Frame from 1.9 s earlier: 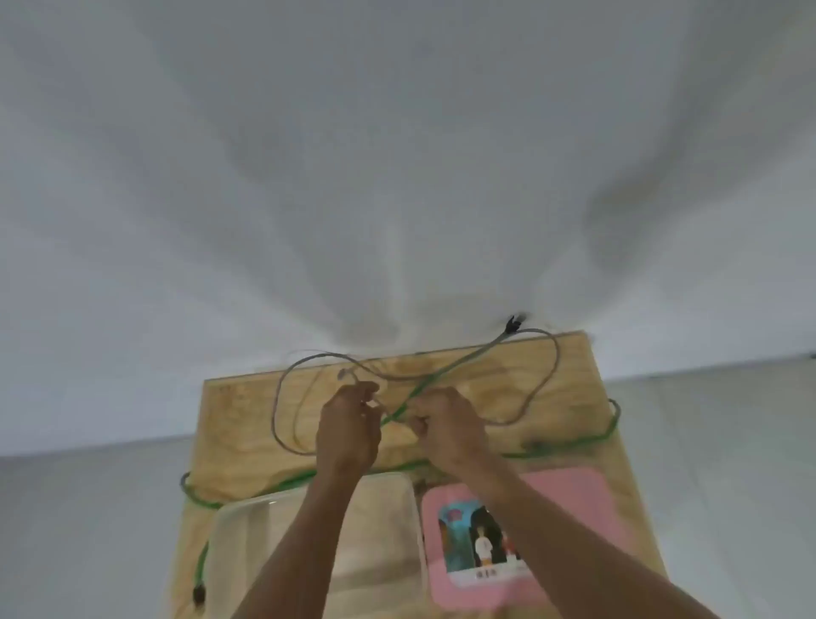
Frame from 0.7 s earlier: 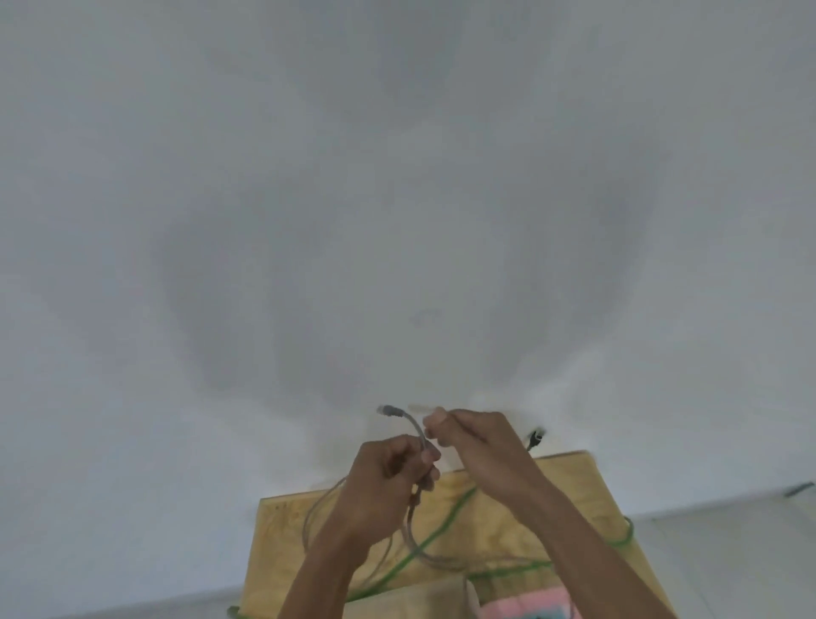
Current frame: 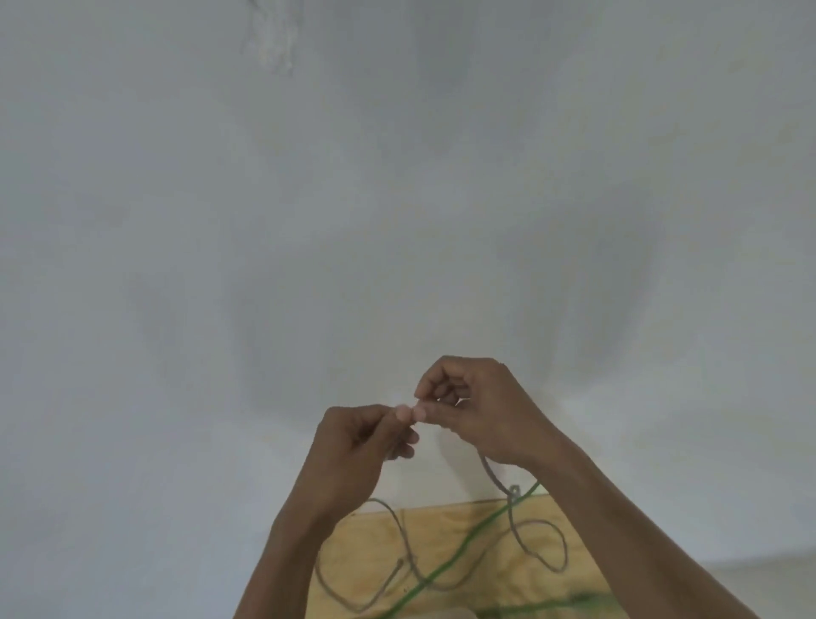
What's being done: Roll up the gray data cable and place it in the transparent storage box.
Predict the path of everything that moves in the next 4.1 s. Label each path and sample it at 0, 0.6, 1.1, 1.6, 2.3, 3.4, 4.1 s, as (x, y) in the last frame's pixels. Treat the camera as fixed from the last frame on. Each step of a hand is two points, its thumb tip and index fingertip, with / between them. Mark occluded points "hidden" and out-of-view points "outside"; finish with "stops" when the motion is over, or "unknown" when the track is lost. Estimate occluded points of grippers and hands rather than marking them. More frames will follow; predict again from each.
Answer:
gray data cable: (514, 523) (564, 507) (515, 612) (549, 547) (417, 421) (407, 352) (416, 317)
left hand: (404, 405)/(419, 423) (453, 448)/(485, 449) (450, 412)/(452, 388) (423, 408)/(459, 449) (420, 323)/(444, 328) (421, 354)/(431, 399) (442, 312)/(464, 324)
right hand: (410, 412)/(418, 405) (453, 421)/(447, 426) (441, 494)/(413, 487) (433, 405)/(431, 395) (428, 456)/(403, 427) (453, 428)/(436, 427) (438, 425)/(419, 428)

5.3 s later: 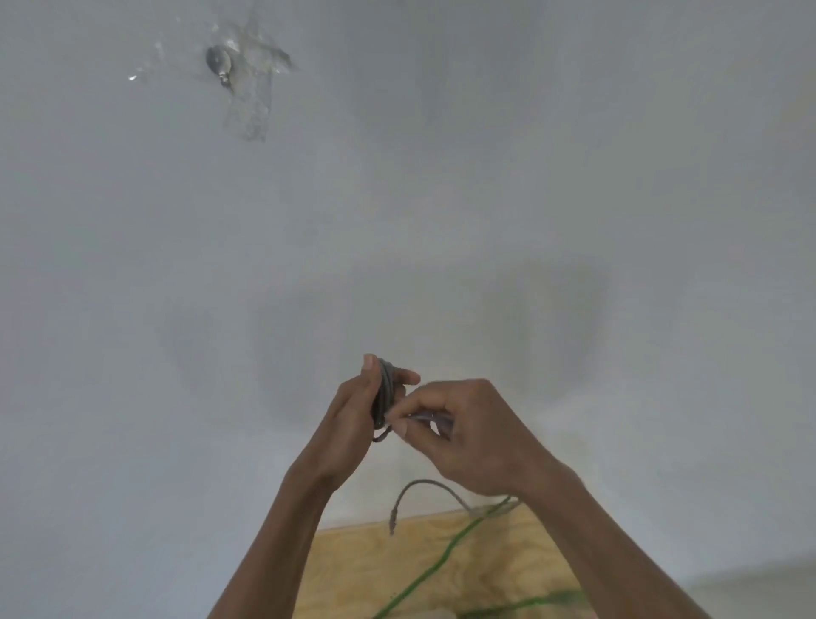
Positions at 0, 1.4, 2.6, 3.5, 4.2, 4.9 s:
gray data cable: (384, 391) (421, 428) (392, 435) (409, 460) (399, 445) (411, 431)
left hand: (368, 348)/(420, 386) (397, 370)/(458, 437) (370, 393)/(411, 451) (372, 385)/(410, 450) (385, 422)/(395, 425) (396, 407)/(402, 414)
right hand: (399, 422)/(386, 420) (401, 375)/(410, 363) (396, 470)/(385, 478) (381, 433)/(406, 428) (408, 419)/(413, 421) (416, 408)/(405, 403)

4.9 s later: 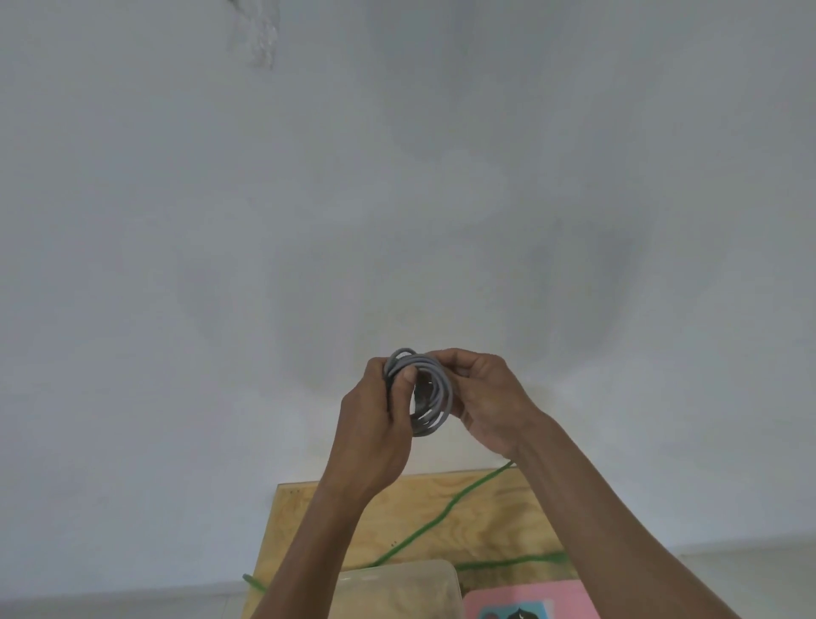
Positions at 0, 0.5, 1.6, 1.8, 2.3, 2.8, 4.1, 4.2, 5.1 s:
gray data cable: (420, 392) (412, 389) (383, 383) (388, 384) (373, 369) (369, 371) (392, 397) (391, 403) (351, 569)
left hand: (405, 367)/(411, 374) (398, 368)/(401, 356) (365, 357)/(377, 363) (372, 359)/(380, 362) (354, 346)/(360, 349) (351, 348)/(356, 353) (374, 370)/(390, 380) (374, 376)/(393, 387) (298, 543)/(299, 536)
right hand: (426, 369)/(415, 364) (408, 395)/(400, 364) (394, 395)/(399, 370) (404, 397)/(405, 361) (382, 402)/(410, 370) (391, 392)/(392, 389) (399, 387)/(413, 375) (403, 388)/(411, 380) (366, 549)/(368, 543)

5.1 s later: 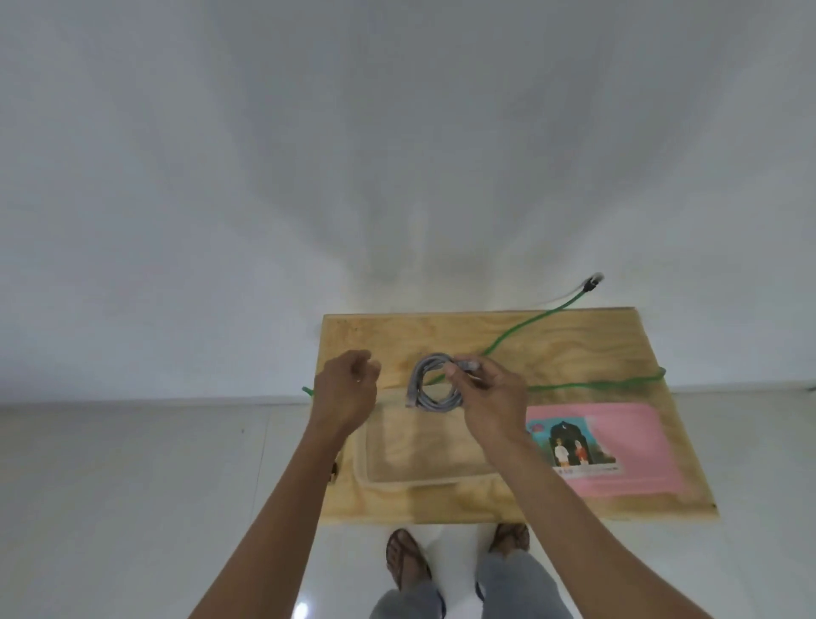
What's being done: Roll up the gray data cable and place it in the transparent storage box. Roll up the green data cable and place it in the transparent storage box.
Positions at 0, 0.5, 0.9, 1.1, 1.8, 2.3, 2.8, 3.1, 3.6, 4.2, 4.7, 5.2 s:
gray data cable: (436, 382) (397, 422) (386, 422) (386, 422) (393, 419) (393, 419) (393, 419) (393, 419) (393, 419) hidden hidden hidden
green data cable: (490, 348) (490, 348) (490, 348) (490, 348) (490, 348) (522, 310) (563, 275) (559, 245) (399, 258) (630, 102) outside (756, 102)
left hand: (375, 359)/(371, 354) (355, 402)/(359, 395) (352, 402)/(361, 392) (352, 401)/(361, 393) (446, 335)/(442, 325) (565, 300)/(558, 292) (584, 281)/(584, 283) (526, 198)/(532, 199) (358, 83)/(296, 81) outside outside outside
right hand: (448, 366)/(451, 361) (401, 410)/(410, 411) (391, 412)/(399, 409) (386, 417)/(402, 409) (511, 347)/(513, 337) (586, 278)/(602, 280) (588, 246)/(603, 248) (536, 231)/(539, 206) (434, 124)/(426, 122) outside outside/(558, 2) (513, 75)/(492, 62)

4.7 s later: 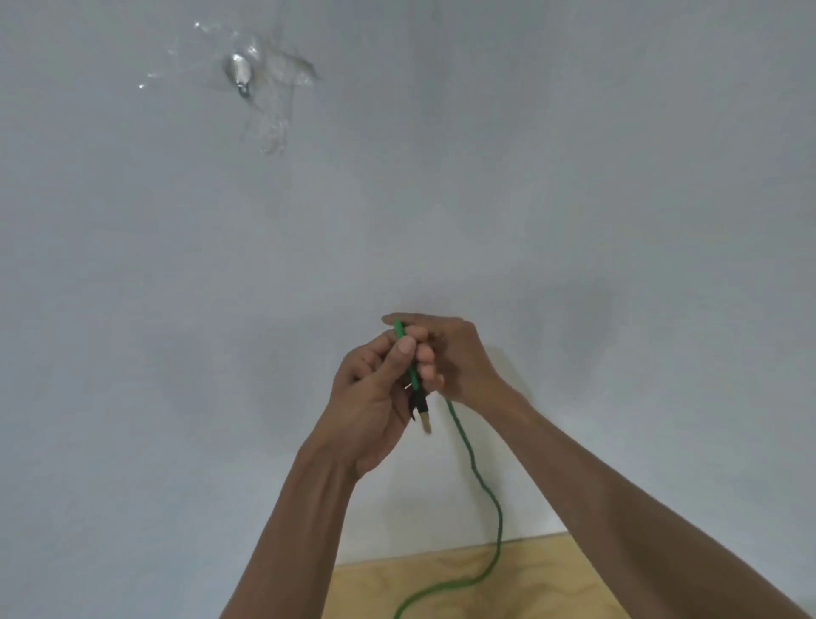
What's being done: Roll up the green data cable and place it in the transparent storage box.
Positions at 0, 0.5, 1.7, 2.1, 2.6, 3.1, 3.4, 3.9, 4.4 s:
green data cable: (497, 508) (465, 490) (406, 344) (385, 330) (390, 367) (422, 347) (399, 327) (392, 327) (399, 378)
left hand: (414, 344)/(434, 342) (372, 306)/(384, 300) (422, 311)/(449, 319) (395, 283)/(410, 283) (400, 319)/(426, 373) (445, 307)/(479, 326) (407, 282)/(448, 289) (398, 291)/(434, 295) (415, 338)/(437, 388)
right hand: (411, 343)/(411, 340) (385, 388)/(373, 377) (409, 319)/(410, 338) (401, 373)/(387, 375) (408, 339)/(423, 320) (441, 318)/(425, 347) (423, 367)/(424, 412) (407, 389)/(395, 416) (424, 362)/(425, 351)

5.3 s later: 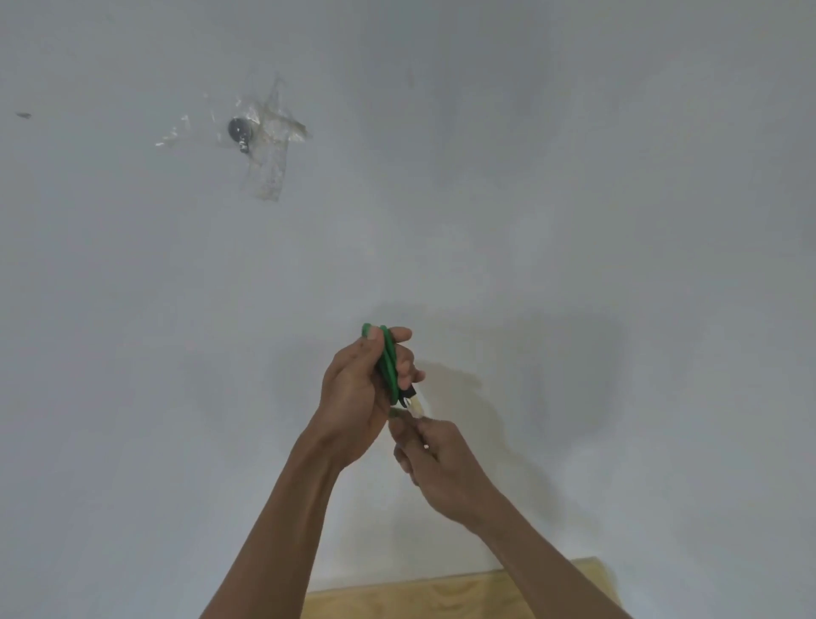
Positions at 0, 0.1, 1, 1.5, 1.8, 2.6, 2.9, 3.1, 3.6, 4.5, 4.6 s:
green data cable: (386, 364) (379, 364) (408, 423) (385, 409) (366, 443) (357, 410) (340, 434) (339, 441) (358, 440) (363, 447) (364, 450)
left hand: (378, 329)/(411, 338) (373, 329)/(402, 340) (389, 353)/(426, 418) (352, 352)/(384, 397) (334, 392)/(361, 435) (320, 368)/(347, 406) (298, 393)/(334, 421) (295, 403)/(332, 429) (329, 384)/(352, 434) (371, 400)/(365, 434) (374, 404)/(370, 436)
right hand: (391, 418)/(390, 455) (390, 434)/(380, 445) (391, 384)/(426, 387) (406, 383)/(395, 368) (366, 440)/(385, 424) (356, 410)/(379, 387) (336, 427)/(345, 416) (337, 431)/(345, 424) (357, 432)/(360, 424) (388, 420)/(371, 438) (385, 432)/(370, 443)

